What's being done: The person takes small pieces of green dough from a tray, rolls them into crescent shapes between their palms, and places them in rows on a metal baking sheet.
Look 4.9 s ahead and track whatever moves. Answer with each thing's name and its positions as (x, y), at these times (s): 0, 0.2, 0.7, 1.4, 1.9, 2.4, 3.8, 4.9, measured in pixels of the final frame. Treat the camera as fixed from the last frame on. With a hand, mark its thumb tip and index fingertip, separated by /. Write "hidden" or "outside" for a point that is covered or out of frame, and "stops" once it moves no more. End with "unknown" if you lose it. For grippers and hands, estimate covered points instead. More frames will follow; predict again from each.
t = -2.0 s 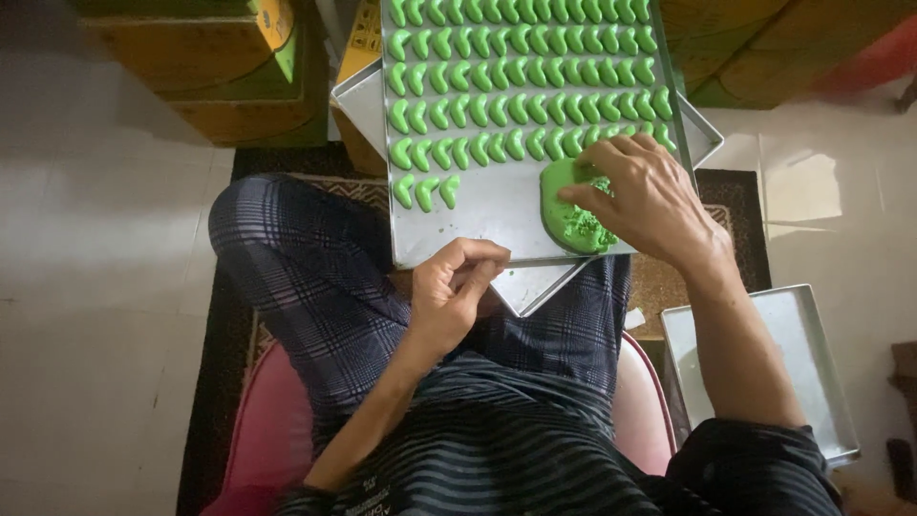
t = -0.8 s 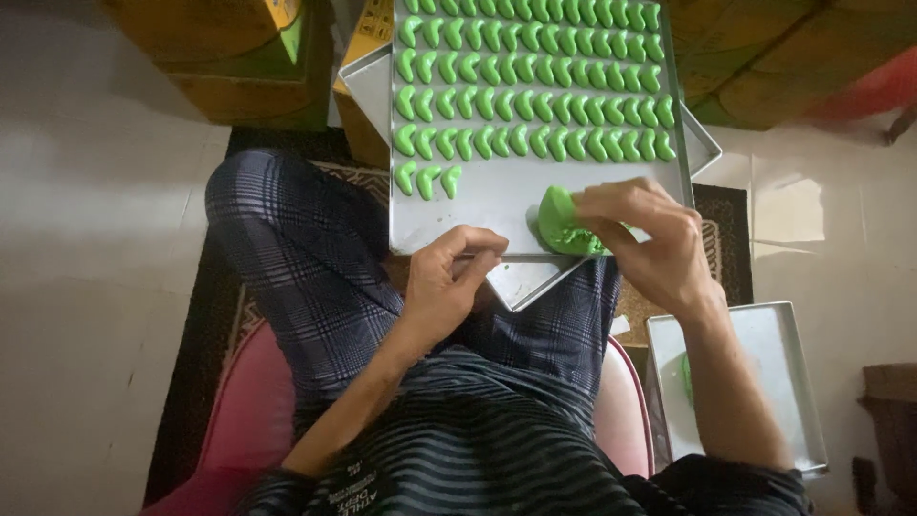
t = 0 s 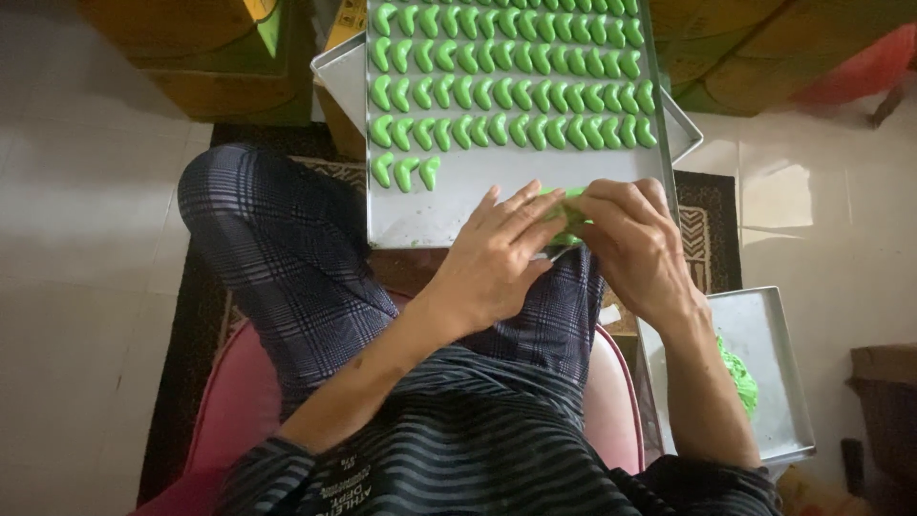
small green dough piece: hidden hidden hidden (612, 186) (510, 191) (501, 190) hidden (444, 226)
left hand: (552, 258)/(565, 220) (545, 266)/(566, 223) (548, 266)/(565, 229) (541, 249)/(554, 229) (510, 196)/(509, 168) (495, 192)/(500, 178) (391, 141)/(496, 116) (368, 137)/(457, 98)
right hand: (575, 220)/(572, 203) (582, 211)/(577, 201) (596, 210)/(603, 187) (604, 196)/(609, 176) (502, 202)/(511, 186) (493, 197)/(503, 155) (471, 284)/(450, 185) (460, 316)/(431, 231)

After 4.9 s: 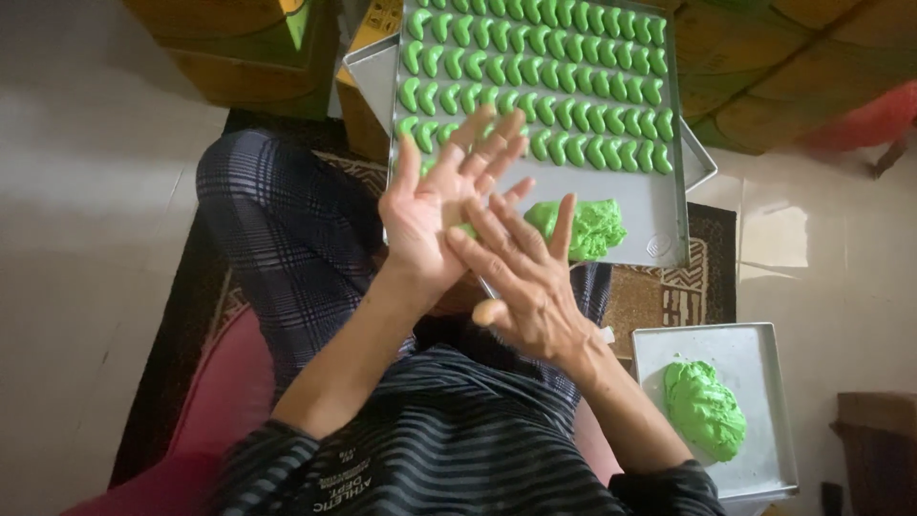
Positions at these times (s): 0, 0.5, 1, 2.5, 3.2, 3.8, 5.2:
small green dough piece: (467, 229) (478, 227) (506, 209) (469, 177) stops
small green dough piece: hidden hidden hidden hidden hidden (605, 188) (550, 201)
left hand: (404, 134)/(492, 106) (425, 142)/(518, 126) (494, 208)/(503, 202) (507, 257)/(520, 232) (535, 257)/(548, 226) (528, 236)/(541, 208) (544, 206)/(547, 176)
right hand: (475, 319)/(453, 232) (482, 234)/(487, 199) (516, 208)/(512, 194) (555, 237)/(559, 217) (553, 227)/(553, 214) (597, 194)/(599, 176) (551, 217)/(556, 174)

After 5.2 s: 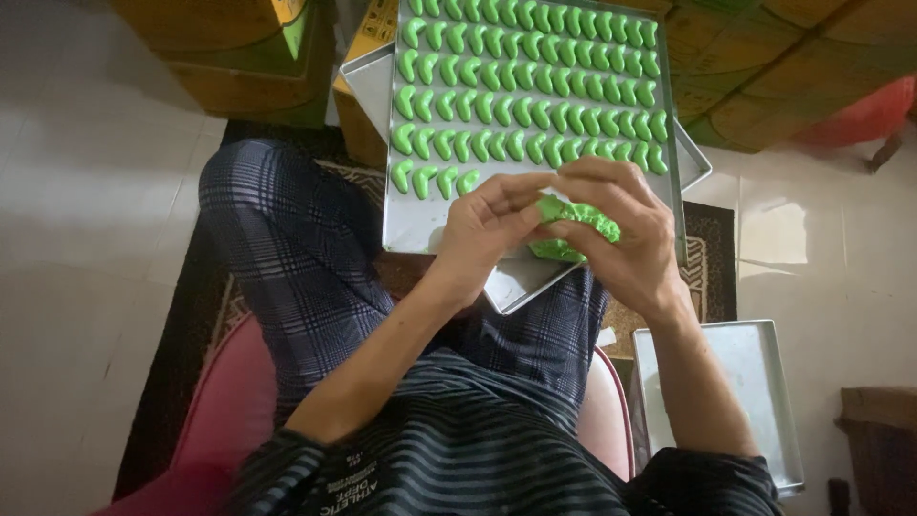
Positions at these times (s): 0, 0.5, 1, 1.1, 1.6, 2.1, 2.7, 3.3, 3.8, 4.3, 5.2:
small green dough piece: (549, 205) (541, 211) (534, 214) (529, 211) (534, 219) (525, 218) (481, 215) (465, 218) (444, 226) hidden hidden
left hand: (543, 209)/(545, 180) (537, 213)/(548, 193) (530, 212)/(539, 198) (531, 208)/(539, 191) (549, 221)/(555, 215) (530, 207)/(543, 207) (458, 158)/(518, 127) (420, 147)/(516, 122) (388, 133)/(479, 92) (417, 143)/(513, 115) (420, 148)/(501, 123)
right hand: (550, 220)/(554, 178) (574, 205)/(574, 199) (566, 224)/(568, 213) (565, 224)/(566, 199) (548, 226)/(551, 215) (576, 222)/(578, 218) (488, 218)/(474, 200) (477, 282)/(457, 178) (466, 328)/(443, 234) (459, 315)/(446, 211) (470, 312)/(446, 220)

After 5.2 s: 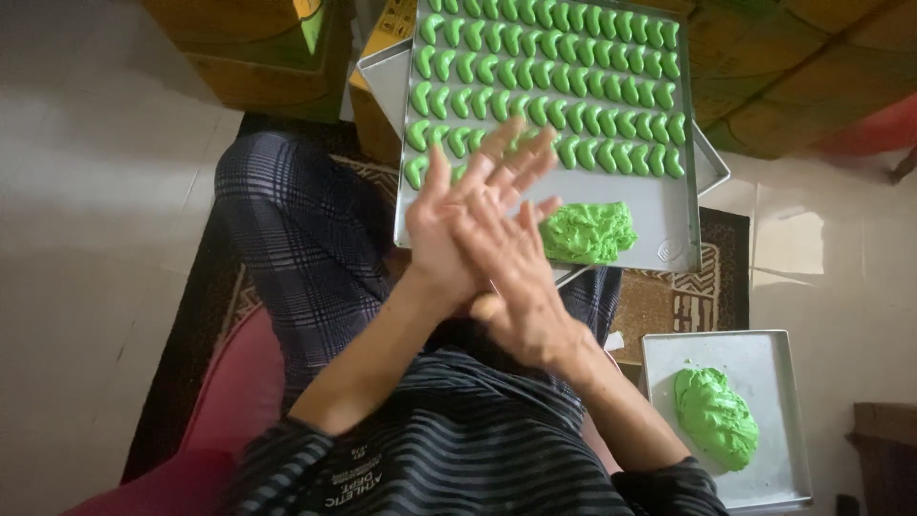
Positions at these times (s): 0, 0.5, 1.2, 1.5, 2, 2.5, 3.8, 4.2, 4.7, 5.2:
green dough lump: (587, 232) (587, 232) (587, 232) (587, 232) (587, 232) (587, 232) (653, 218) (673, 218) (666, 221) (676, 227)
small green dough piece: hidden (497, 217) (516, 208) (524, 193) (408, 223) (410, 216) stops
left hand: (435, 144)/(517, 121) (466, 150)/(530, 126) (510, 202)/(521, 201) (467, 194)/(502, 202) (496, 325)/(525, 319) (485, 310)/(510, 305) (582, 275)/(606, 249) (647, 286)/(672, 235) (634, 288)/(662, 248) (647, 253)/(666, 222)
right hand: (480, 309)/(459, 217) (505, 213)/(505, 204) (514, 211)/(520, 193) (530, 191)/(534, 174) (401, 218)/(405, 211) (442, 195)/(445, 195) (674, 214)/(676, 197) (681, 240)/(684, 207) (691, 230)/(691, 217) (721, 218)/(737, 204)

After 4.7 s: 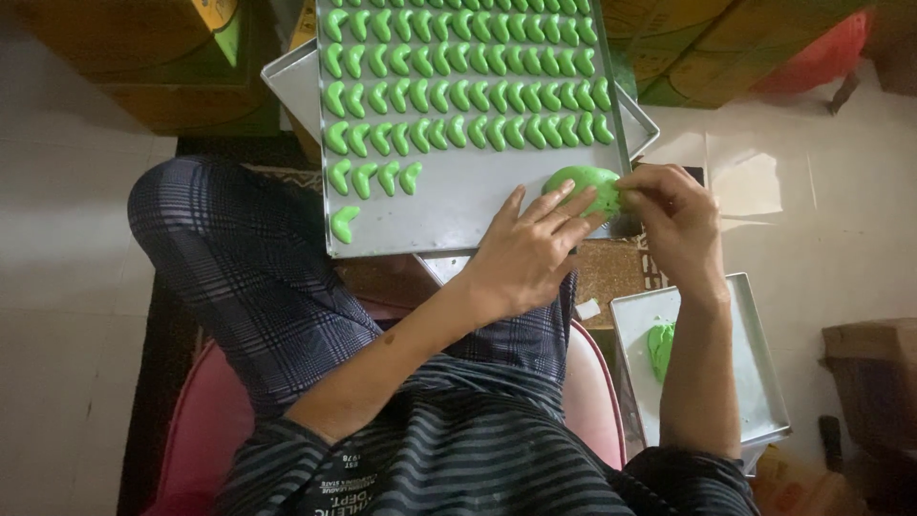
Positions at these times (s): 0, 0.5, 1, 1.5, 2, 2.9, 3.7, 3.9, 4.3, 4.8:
small green dough piece: hidden (641, 182) (506, 192) (492, 197) (483, 199) hidden (417, 232) (417, 231) (418, 229) (432, 207)
left hand: (577, 261)/(597, 218) (576, 227)/(590, 193) (498, 190)/(507, 169) (486, 193)/(492, 198) (474, 188)/(495, 180) (349, 152)/(441, 112) (373, 145)/(464, 113) (367, 153)/(456, 119) (362, 156)/(448, 118) (422, 201)/(444, 202)
right hand: (622, 195)/(620, 183) (644, 180)/(656, 165) (500, 203)/(509, 161) (476, 218)/(478, 178) (473, 216)/(475, 170) (438, 325)/(396, 228) (447, 303)/(411, 198) (443, 318)/(405, 217) (427, 239)/(427, 210) (439, 210)/(441, 186)

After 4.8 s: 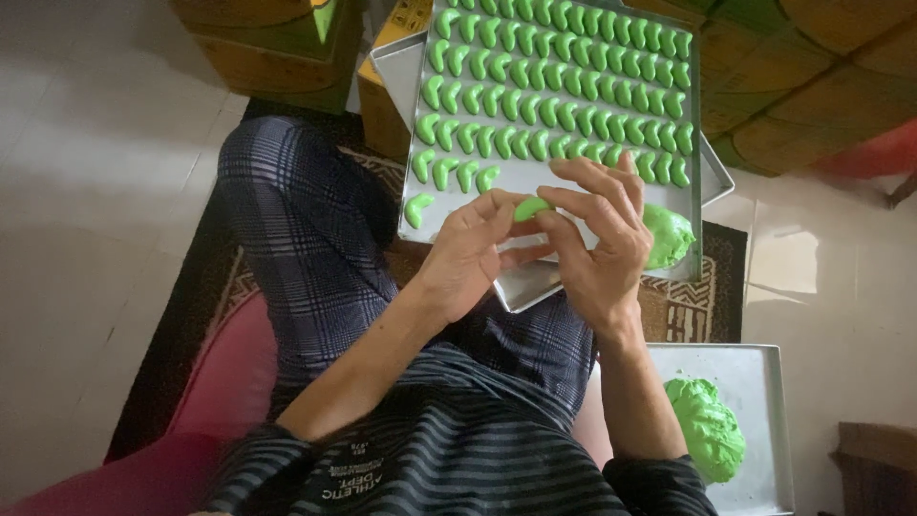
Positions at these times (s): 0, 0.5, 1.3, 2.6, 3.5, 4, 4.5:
green dough lump: (659, 236) (659, 236) (659, 236) (645, 235) (651, 233) (640, 235) (640, 235)
small green dough piece: (530, 208) (499, 191) (431, 213) (439, 211) stops
small green dough piece: hidden hidden hidden hidden hidden (713, 202) (584, 215)
left hand: (511, 201)/(528, 207) (495, 252)/(513, 243) (496, 308)/(514, 292) (506, 294)/(516, 290) (506, 294)/(516, 295) (509, 289)/(517, 289) (577, 231)/(569, 202)
right hand: (532, 212)/(539, 190) (505, 190)/(506, 172) (426, 209)/(432, 200) (657, 230)/(663, 205) (679, 233)/(677, 207) (710, 218)/(717, 193) (581, 216)/(584, 202)

